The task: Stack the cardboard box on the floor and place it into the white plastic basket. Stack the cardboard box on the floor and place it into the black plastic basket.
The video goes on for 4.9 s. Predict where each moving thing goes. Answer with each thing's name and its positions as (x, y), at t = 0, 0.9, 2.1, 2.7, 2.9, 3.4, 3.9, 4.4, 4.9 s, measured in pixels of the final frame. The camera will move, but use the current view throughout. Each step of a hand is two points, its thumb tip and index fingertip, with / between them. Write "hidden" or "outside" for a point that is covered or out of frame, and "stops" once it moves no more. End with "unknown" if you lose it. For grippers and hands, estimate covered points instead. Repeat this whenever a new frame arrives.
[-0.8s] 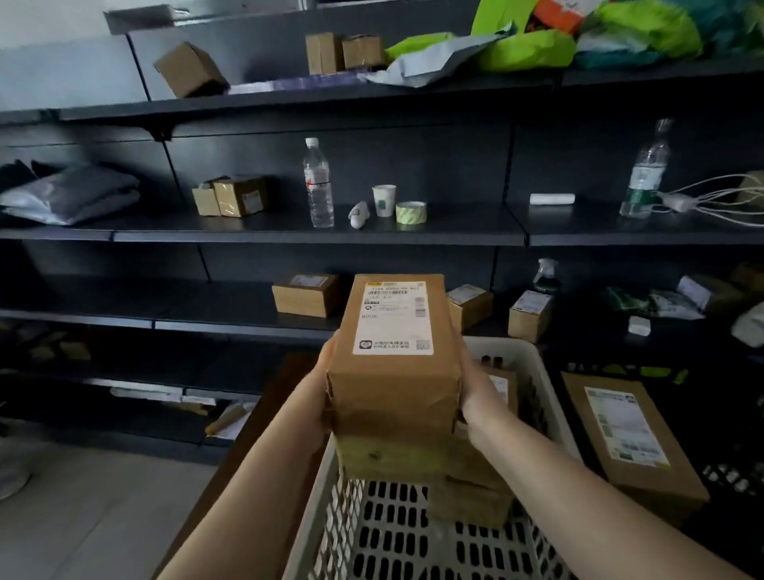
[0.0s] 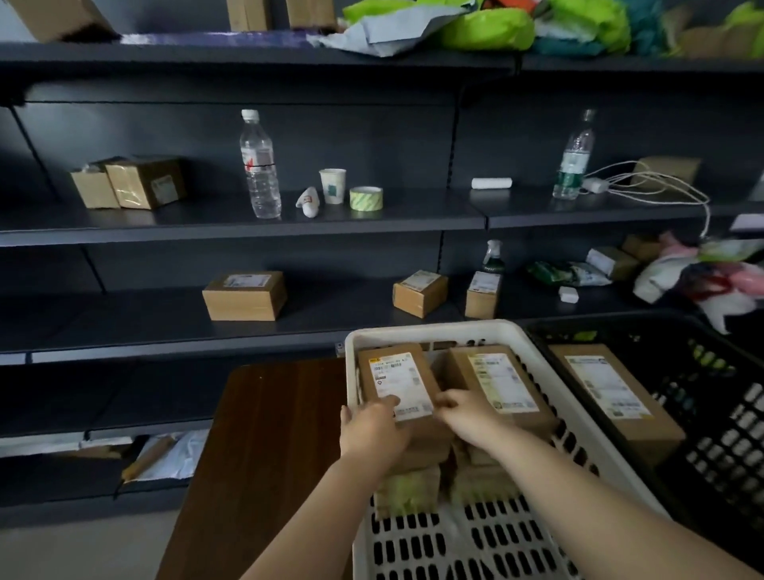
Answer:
small cardboard box with white label: (401, 395) (633, 548) hidden hidden hidden hidden hidden hidden hidden
narrow cardboard box with label and pen marks: hidden hidden outside outside outside outside (743, 481) (721, 478) (715, 481)
left hand: (401, 419)/(395, 391) outside outside outside outside outside/(758, 465) (761, 498)/(739, 484) (729, 487)/(716, 480) (727, 496)/(717, 489)
right hand: (425, 407)/(427, 398) outside outside outside outside outside outside/(763, 488) (743, 488)/(740, 485) (740, 508)/(724, 491)

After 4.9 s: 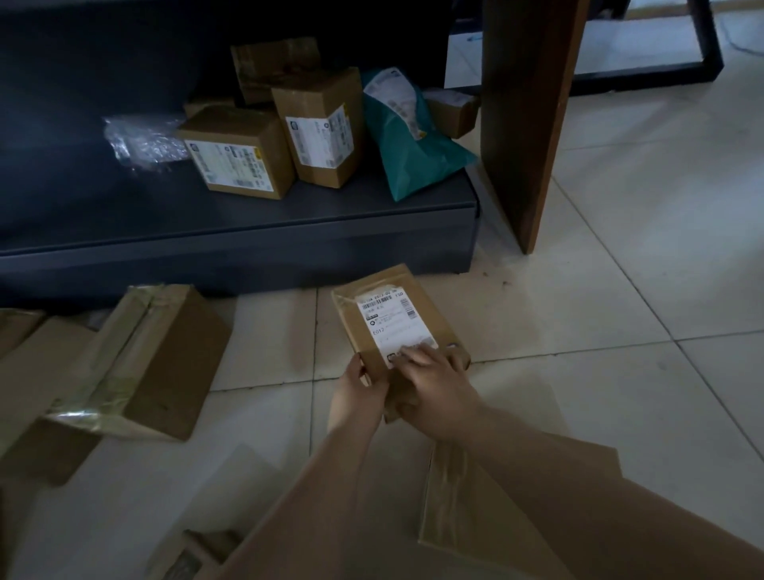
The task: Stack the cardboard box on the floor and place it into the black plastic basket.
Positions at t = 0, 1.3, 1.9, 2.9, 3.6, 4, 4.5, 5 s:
narrow cardboard box with label and pen marks: (394, 331) (377, 348) (377, 348) (377, 348) (377, 348) (377, 348) (377, 348) (380, 409)
cardboard box with yellow-cornered label: (501, 508) (546, 387) (496, 360) (505, 375) (516, 355) stops
worn cardboard box with QR code and split label: (197, 557) (197, 557) (197, 557) (197, 557) (197, 557) (244, 551) (275, 483) (338, 313)
left hand: (384, 368)/(380, 351) (518, 414)/(489, 363) (496, 376)/(470, 354) (480, 397)/(461, 372) (140, 542)/(127, 498) outside/(143, 574) (207, 556)/(182, 501) (248, 336)/(277, 330)
right hand: (391, 399)/(390, 355) (578, 371)/(587, 356) (505, 377)/(536, 344) (582, 405)/(569, 375) outside/(189, 508) (209, 577)/(274, 455) (271, 519)/(304, 435) (383, 288)/(375, 287)

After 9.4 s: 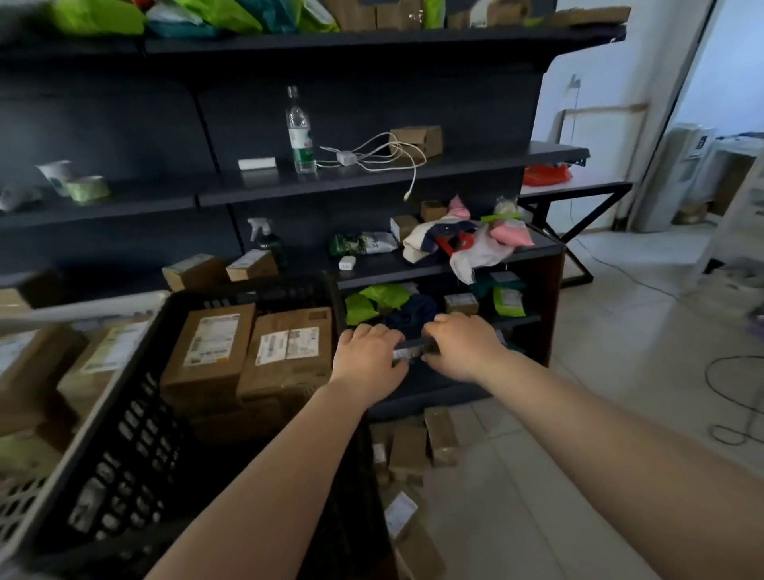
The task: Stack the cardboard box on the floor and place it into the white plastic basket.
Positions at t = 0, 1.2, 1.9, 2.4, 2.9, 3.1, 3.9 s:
cardboard box with yellow-cornered label: (557, 421) (557, 421) (557, 421) (557, 421) (557, 421) (557, 421) (518, 426)
cardboard box with shiny taped seam and label: (441, 435) (441, 435) (445, 427) (463, 430) (468, 433) stops
left hand: (405, 352)/(402, 331) (437, 393)/(432, 389) (437, 436)/(434, 432) (456, 443)/(452, 435) (462, 445)/(453, 442) (485, 429)/(473, 420) (504, 429)/(498, 422)
right hand: (416, 350)/(420, 330) (464, 370)/(467, 369) (436, 448)/(442, 422) (464, 437)/(468, 418) (473, 438)/(473, 428) (483, 432)/(484, 424) (514, 428)/(509, 417)

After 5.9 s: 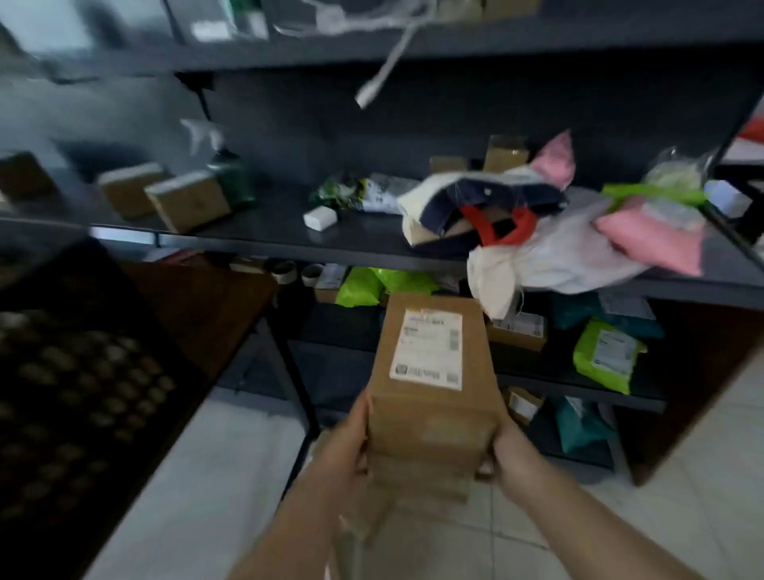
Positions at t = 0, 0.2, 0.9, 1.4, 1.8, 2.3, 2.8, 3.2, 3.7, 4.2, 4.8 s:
cardboard box with yellow-cornered label: (432, 377) (406, 283) hidden hidden hidden outside outside outside outside hidden hidden
left hand: (365, 389)/(385, 419) (296, 341)/(347, 395) unknown
right hand: (489, 396)/(465, 416) (490, 263)/(446, 337) unknown

